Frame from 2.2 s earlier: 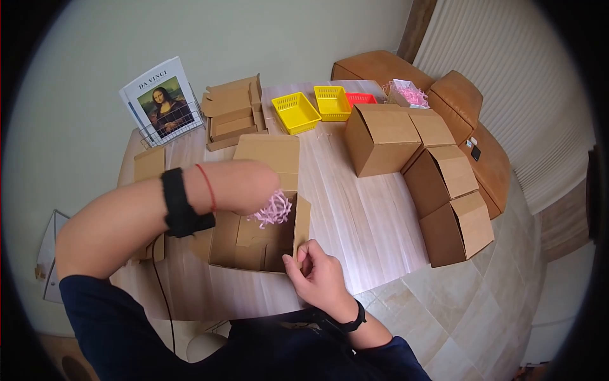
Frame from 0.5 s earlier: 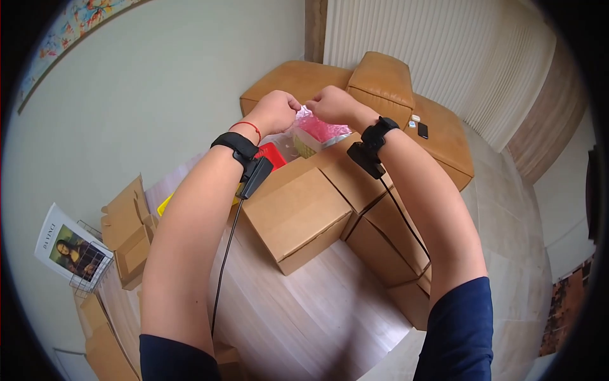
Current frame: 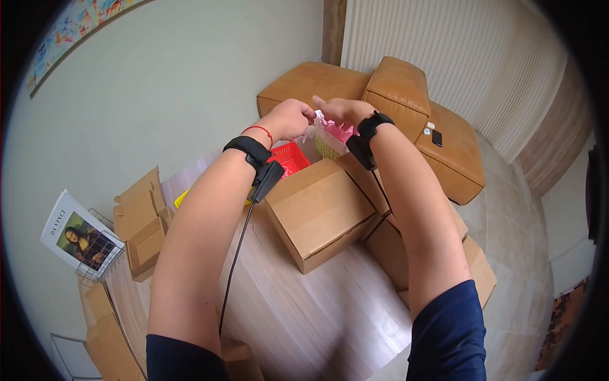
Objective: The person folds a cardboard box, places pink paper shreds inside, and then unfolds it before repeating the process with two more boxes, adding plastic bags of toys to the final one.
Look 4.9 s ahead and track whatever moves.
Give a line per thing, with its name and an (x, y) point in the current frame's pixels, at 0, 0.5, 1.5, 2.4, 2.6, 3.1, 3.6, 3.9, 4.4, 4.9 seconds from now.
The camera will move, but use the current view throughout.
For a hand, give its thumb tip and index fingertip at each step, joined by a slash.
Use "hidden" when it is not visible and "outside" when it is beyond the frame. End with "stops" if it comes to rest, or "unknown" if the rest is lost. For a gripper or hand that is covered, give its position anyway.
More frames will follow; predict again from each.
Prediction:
brown cardboard box: (240, 362) (240, 362) (220, 345) (219, 372) (221, 371) (224, 367) (223, 360) (228, 363) (219, 352) (220, 355)
left hand: (302, 121)/(314, 119) (309, 109)/(317, 116) outside outside outside outside outside outside outside outside
right hand: (309, 99)/(323, 115) (302, 73)/(312, 113) outside outside outside outside outside outside outside outside

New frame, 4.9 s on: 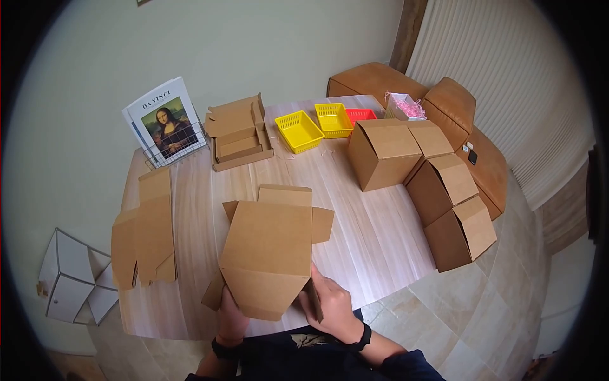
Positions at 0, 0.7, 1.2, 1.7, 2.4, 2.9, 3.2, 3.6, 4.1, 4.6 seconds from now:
brown cardboard box: (268, 248) (260, 261) (250, 265) (250, 267) (254, 264) (249, 274) (227, 267) (170, 265) (148, 243) (143, 241)
left hand: (247, 293)/(239, 278) (264, 309)/(261, 292) (253, 293)/(254, 284) (237, 299)/(243, 288) (177, 271)/(188, 253) (204, 234)/(212, 230) (185, 232)/(192, 216) (139, 242)/(137, 228) (115, 234)/(102, 230) (127, 248)/(116, 245)
right hand: (302, 296)/(315, 263) (285, 327)/(283, 282) (304, 273)/(319, 254) (322, 240)/(318, 235) (327, 249)/(322, 242) (315, 251)/(310, 244) (296, 242)/(294, 235) (228, 240)/(228, 229) (169, 225)/(177, 202) (180, 284)/(169, 250)

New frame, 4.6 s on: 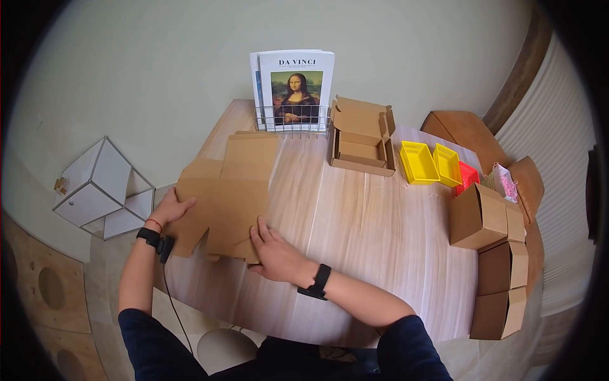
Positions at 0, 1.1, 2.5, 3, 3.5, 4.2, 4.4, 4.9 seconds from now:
brown cardboard box: (226, 205) (228, 197) (247, 193) (254, 206) stops
brown cardboard box: (478, 216) (478, 216) (475, 217) (470, 220) (469, 222) (417, 237) (401, 250) (388, 258)
left hand: (194, 200)/(180, 189) (207, 199)/(180, 178) (228, 208)/(222, 199) (359, 274)/(363, 259) (452, 250)/(454, 218) (405, 287)/(401, 240) (375, 298)/(384, 263) (365, 298)/(365, 284)
right hand: (253, 267)/(256, 227) (245, 267)/(249, 235) (487, 223)/(506, 227) (480, 233)/(501, 235) (476, 246)/(499, 246) (438, 285)/(452, 274) (431, 297)/(444, 285) (423, 304)/(433, 289)

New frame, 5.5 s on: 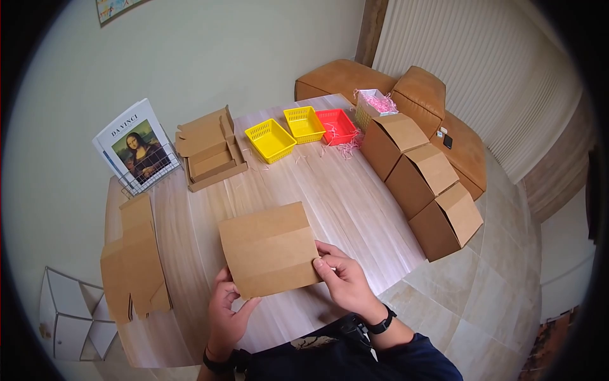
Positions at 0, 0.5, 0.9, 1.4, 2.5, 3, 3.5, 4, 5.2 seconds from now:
brown cardboard box: (270, 251) (260, 252) (256, 252) (261, 252) (268, 247) (256, 250) (243, 253) stops
left hand: (258, 298)/(244, 289) (263, 297)/(237, 281) (265, 299)/(227, 271) (261, 298)/(230, 281) (255, 283)/(231, 271) (222, 263)/(212, 229) (221, 256)/(194, 222) (236, 279)/(205, 233) (214, 288)/(204, 262)
right hand: (313, 264)/(305, 268) (309, 279)/(297, 278) (298, 299)/(292, 291) (296, 298)/(288, 281) (297, 290)/(291, 279) (293, 289)/(291, 282) (286, 294)/(281, 287) (285, 302)/(272, 283) (287, 279)/(289, 256)

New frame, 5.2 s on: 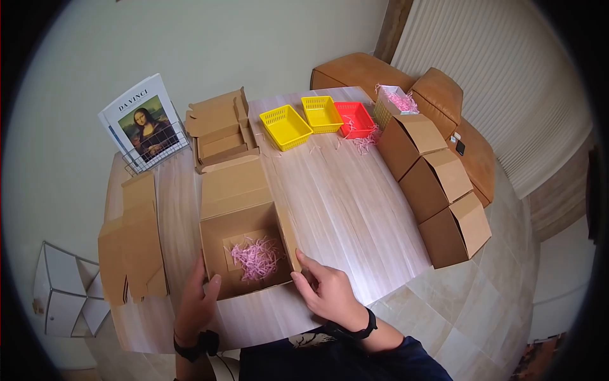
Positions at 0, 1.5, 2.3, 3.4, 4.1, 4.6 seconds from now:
brown cardboard box: (245, 246) (250, 246) (252, 236) (271, 248) stops
clump of pink paper shreds: (256, 258) (256, 258) hidden (345, 177) (404, 86) (396, 104)
left hand: (216, 279)/(207, 251) (224, 288)/(203, 258) (267, 253)/(264, 237) (332, 171)/(341, 175) (404, 81)/(400, 79) (381, 84)/(384, 87)
right hand: (295, 276)/(299, 252) (297, 270)/(310, 267) (284, 297)/(301, 296) (352, 183)/(348, 160) (414, 85)/(415, 89) (383, 87)/(388, 96)

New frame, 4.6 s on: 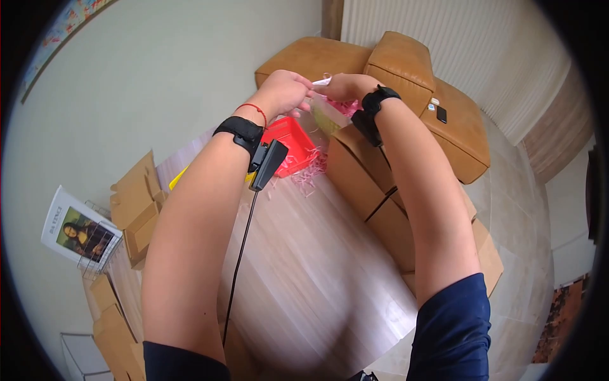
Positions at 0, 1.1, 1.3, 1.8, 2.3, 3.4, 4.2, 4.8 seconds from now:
brown cardboard box: (238, 357) (238, 357) (238, 357) (196, 360) outside (199, 367) (198, 360) (199, 377)
left hand: (302, 89)/(311, 88) outside outside outside outside outside/(193, 379) outside/(195, 376) outside
right hand: (312, 88)/(327, 95) outside (272, 371)/(271, 380) outside/(227, 379) outside outside outside outside

